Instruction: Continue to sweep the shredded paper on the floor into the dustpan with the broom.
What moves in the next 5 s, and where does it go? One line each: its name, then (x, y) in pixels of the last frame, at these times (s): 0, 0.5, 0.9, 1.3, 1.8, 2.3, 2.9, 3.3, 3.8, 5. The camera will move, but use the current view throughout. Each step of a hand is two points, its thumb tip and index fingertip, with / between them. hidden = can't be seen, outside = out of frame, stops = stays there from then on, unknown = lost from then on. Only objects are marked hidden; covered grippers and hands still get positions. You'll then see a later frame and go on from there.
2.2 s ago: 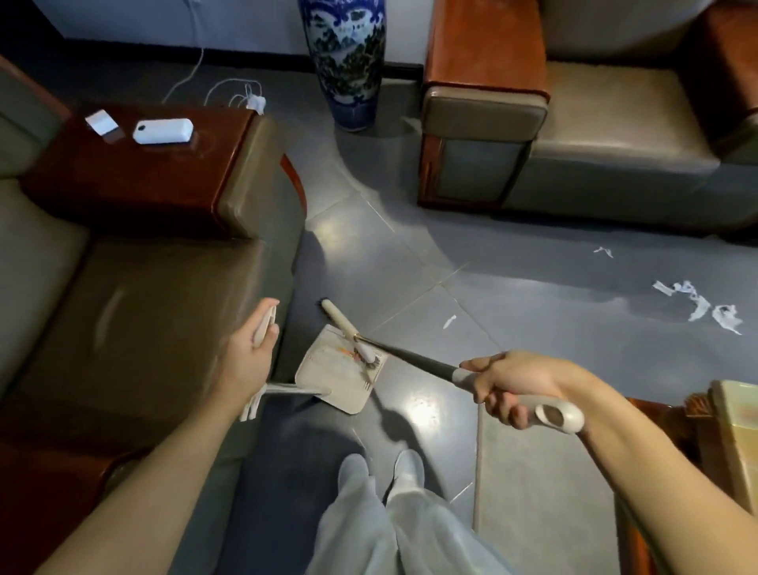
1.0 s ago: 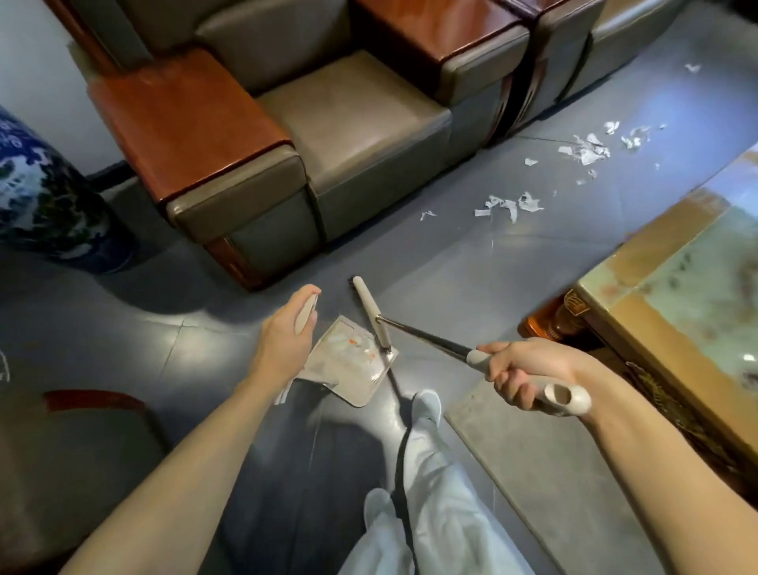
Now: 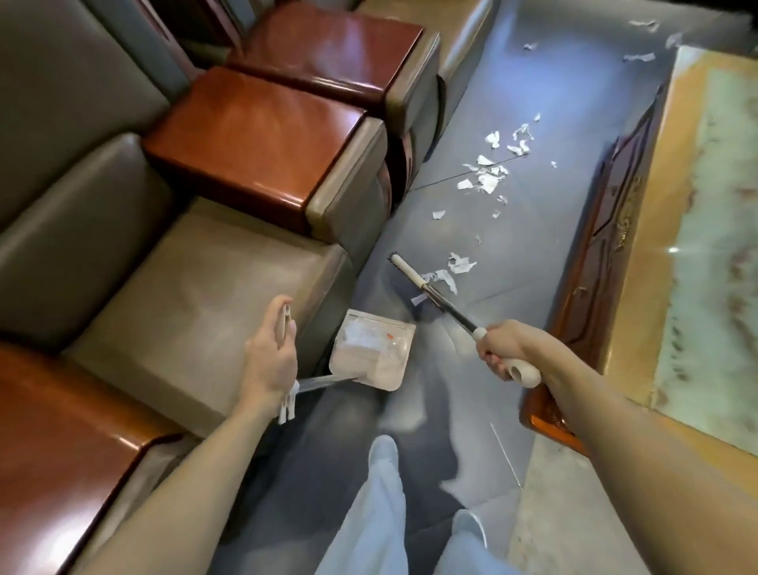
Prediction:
broom with white grip: (454, 313) (423, 308) (401, 356) (379, 342) (391, 355) (513, 233) (492, 229) (501, 197) (526, 119) (584, 103)
beige long-handled dustpan: (368, 352) (342, 361) (316, 394) (301, 387) (325, 355) (425, 270) (439, 230) (427, 215) (453, 157) (508, 112)
left hand: (288, 324)/(296, 309) (275, 332)/(283, 315) (257, 352)/(264, 334) (258, 312)/(264, 294) (298, 292)/(305, 272) (385, 218)/(391, 198) (419, 176)/(424, 161) (414, 162)/(419, 147) (427, 113)/(428, 99) (498, 75)/(504, 64)
right hand: (484, 355)/(477, 349) (451, 343)/(445, 343) (441, 394)/(435, 390) (404, 393)/(395, 382) (428, 402)/(422, 396) (534, 272)/(520, 261) (512, 267)/(505, 262) (546, 222)/(529, 225) (546, 148)/(535, 143) (601, 128)/(593, 127)

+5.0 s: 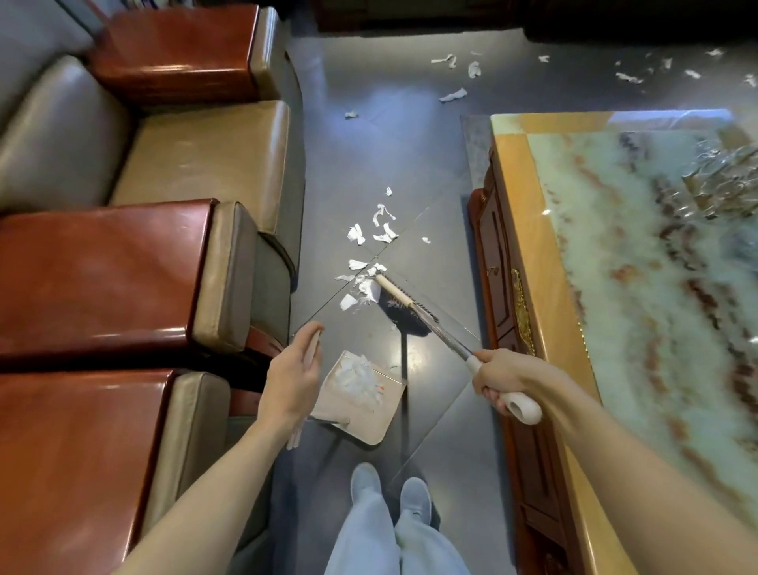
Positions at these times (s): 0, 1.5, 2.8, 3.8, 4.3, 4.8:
broom with white grip: (443, 334) (372, 327) (378, 207) (425, 134) (419, 93) (401, 146)
beige long-handled dustpan: (354, 400) (319, 341) (321, 217) (372, 163) (361, 145) (355, 151)
white shredded paper: (361, 285) (361, 285) (322, 196) (371, 149) (360, 134) (355, 139)
left hand: (318, 346)/(320, 324) (247, 298)/(246, 280) (286, 168)/(289, 151) (333, 127)/(334, 114) (321, 117)/(324, 102) (312, 119)/(314, 104)
right hand: (480, 389)/(465, 355) (418, 343)/(399, 334) (416, 216)/(402, 222) (439, 148)/(431, 146) (441, 110)/(435, 110) (432, 160)/(418, 159)

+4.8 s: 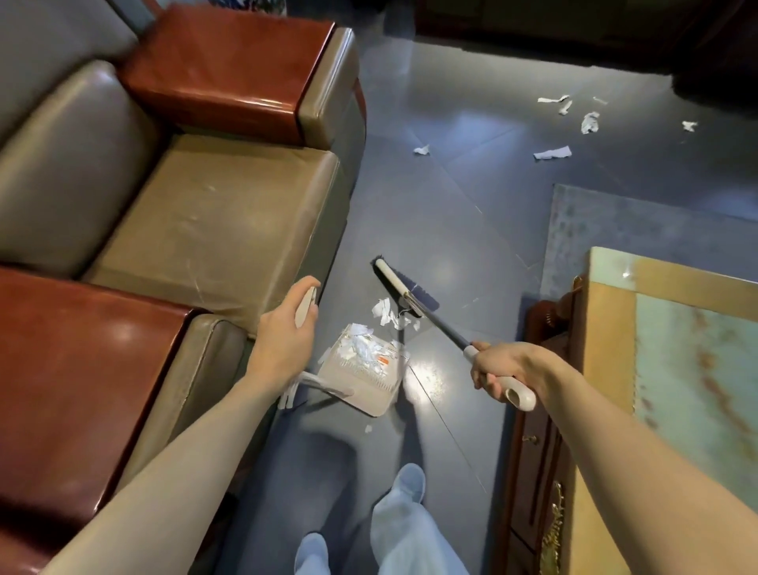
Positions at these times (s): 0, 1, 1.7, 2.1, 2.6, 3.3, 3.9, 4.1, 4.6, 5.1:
broom with white grip: (443, 327) outside outside outside (232, 574) outside (474, 425) (479, 386) outside outside
beige long-handled dustpan: (359, 372) outside outside outside outside outside (351, 405) (358, 396) outside outside
white shredded paper: (365, 350) outside outside outside outside outside (354, 382) (359, 371) outside outside
left hand: (310, 306)/(319, 283) outside outside outside outside (116, 573)/(123, 540) (281, 355)/(288, 332) (281, 355)/(289, 334) outside/(154, 572) outside
right hand: (480, 379)/(462, 349) outside outside outside outside outside (557, 511)/(525, 445) (551, 457)/(523, 418) outside outside

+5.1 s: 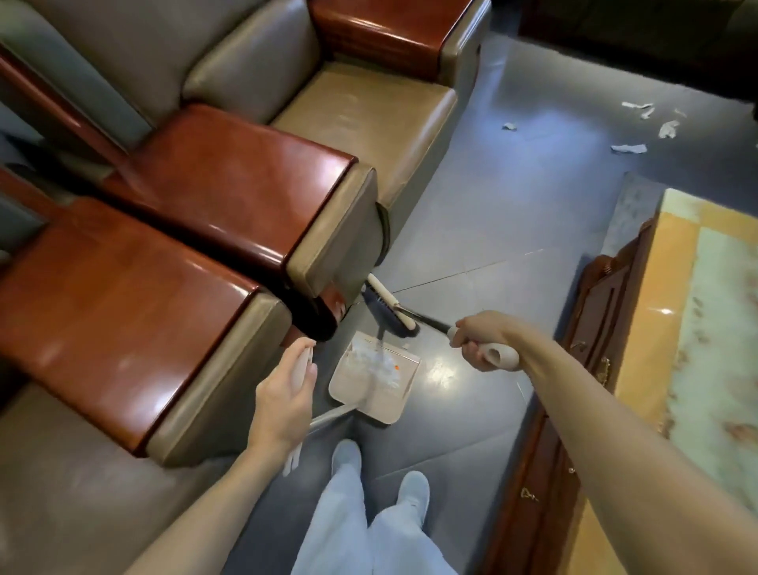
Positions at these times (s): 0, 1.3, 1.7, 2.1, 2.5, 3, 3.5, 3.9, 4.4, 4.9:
broom with white grip: (426, 321) (413, 424) (427, 427) (406, 436) (396, 393) (401, 451) (405, 457) (413, 448) (608, 226) (725, 51)
beige long-handled dustpan: (372, 379) (317, 459) (314, 461) (314, 458) (309, 451) (307, 453) (325, 456) (364, 415) (553, 194) (676, 25)
white shredded paper: (374, 362) (322, 439) (319, 443) (317, 438) (313, 435) (311, 439) (332, 439) (373, 397) (559, 181) (684, 10)
left hand: (311, 366)/(314, 344) (267, 425)/(275, 401) (267, 408)/(274, 386) (275, 405)/(282, 383) (257, 406)/(262, 387) (264, 385)/(272, 365) (303, 387)/(314, 366) (338, 338)/(348, 317) (514, 129)/(524, 111) outside
right hand: (457, 344)/(450, 337) (440, 502)/(432, 466) (467, 506)/(460, 491) (429, 523)/(425, 515) (425, 467)/(418, 462) (467, 549)/(445, 521) (436, 550)/(427, 540) (446, 550)/(438, 524) (632, 283)/(623, 276) (744, 85)/(737, 93)

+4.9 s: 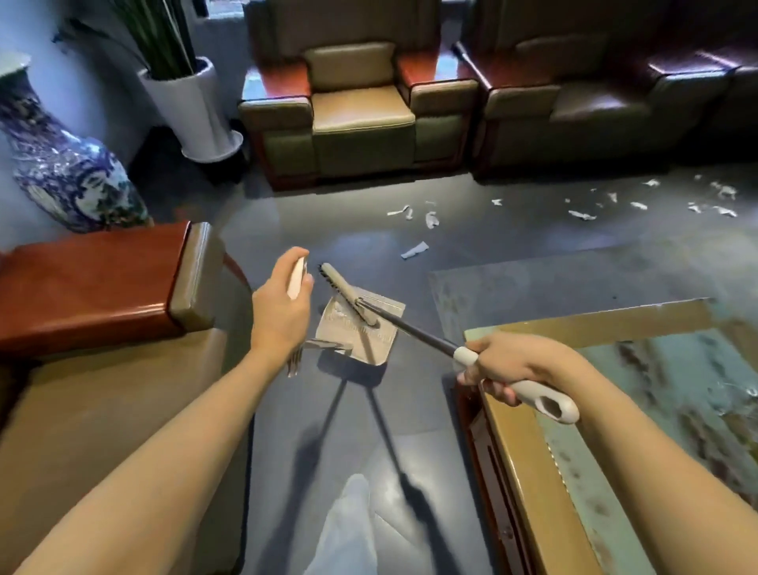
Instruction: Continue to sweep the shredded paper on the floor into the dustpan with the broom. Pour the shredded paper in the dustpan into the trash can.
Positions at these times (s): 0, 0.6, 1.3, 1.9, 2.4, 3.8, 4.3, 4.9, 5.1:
broom with white grip: (420, 336) (524, 148) (692, 63) outside outside outside outside outside outside
beige long-handled dustpan: (356, 327) (491, 132) (670, 61) outside outside outside outside outside outside
white shredded paper: (354, 311) (486, 134) (667, 71) outside outside outside outside outside outside
left hand: (307, 275)/(306, 254) (471, 91)/(475, 80) (667, 28)/(675, 18) outside outside outside outside outside outside
right hand: (461, 378)/(461, 376) (535, 171)/(536, 171) (677, 79)/(677, 81) outside outside outside outside outside outside

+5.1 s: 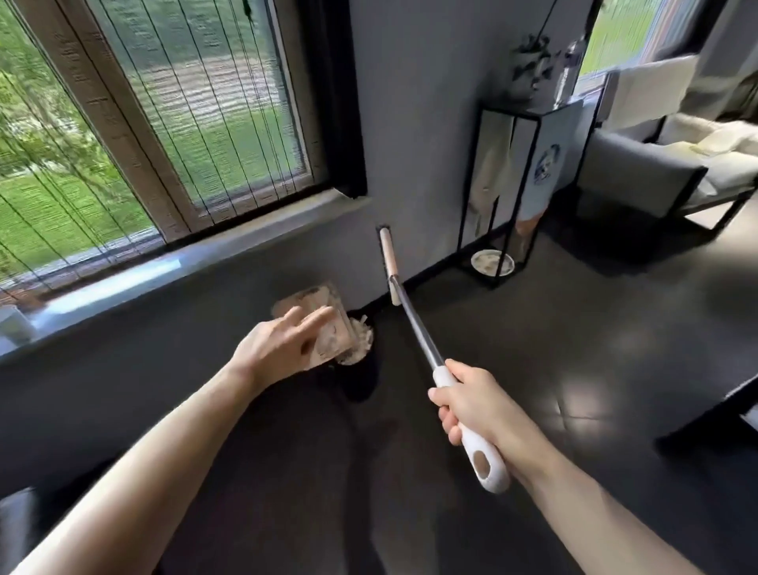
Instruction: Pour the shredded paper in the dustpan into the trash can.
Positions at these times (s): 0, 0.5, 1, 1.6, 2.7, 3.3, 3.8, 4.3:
broom with white grip: (418, 326) (438, 316) (452, 330) (462, 346) (447, 374) (447, 348) (453, 363) (466, 349)
beige long-handled dustpan: (314, 322) (324, 308) (353, 309) (341, 307) (354, 317) (342, 298) (362, 325) (360, 315)
white shredded paper: (328, 332) (338, 321) (359, 325) (353, 331) (364, 344) stops
left hand: (317, 339)/(337, 307) (374, 357)/(378, 310) (395, 436)/(377, 416) (394, 435)/(375, 407) (424, 447)/(404, 431) (390, 409)/(364, 391) (400, 411)/(378, 388) (405, 410)/(380, 390)
right hand: (433, 394)/(429, 364) (439, 371)/(439, 347) (458, 397)/(470, 362) (466, 420)/(478, 380) (457, 449)/(466, 409) (456, 421)/(465, 379) (462, 440)/(473, 403) (473, 426)/(483, 389)

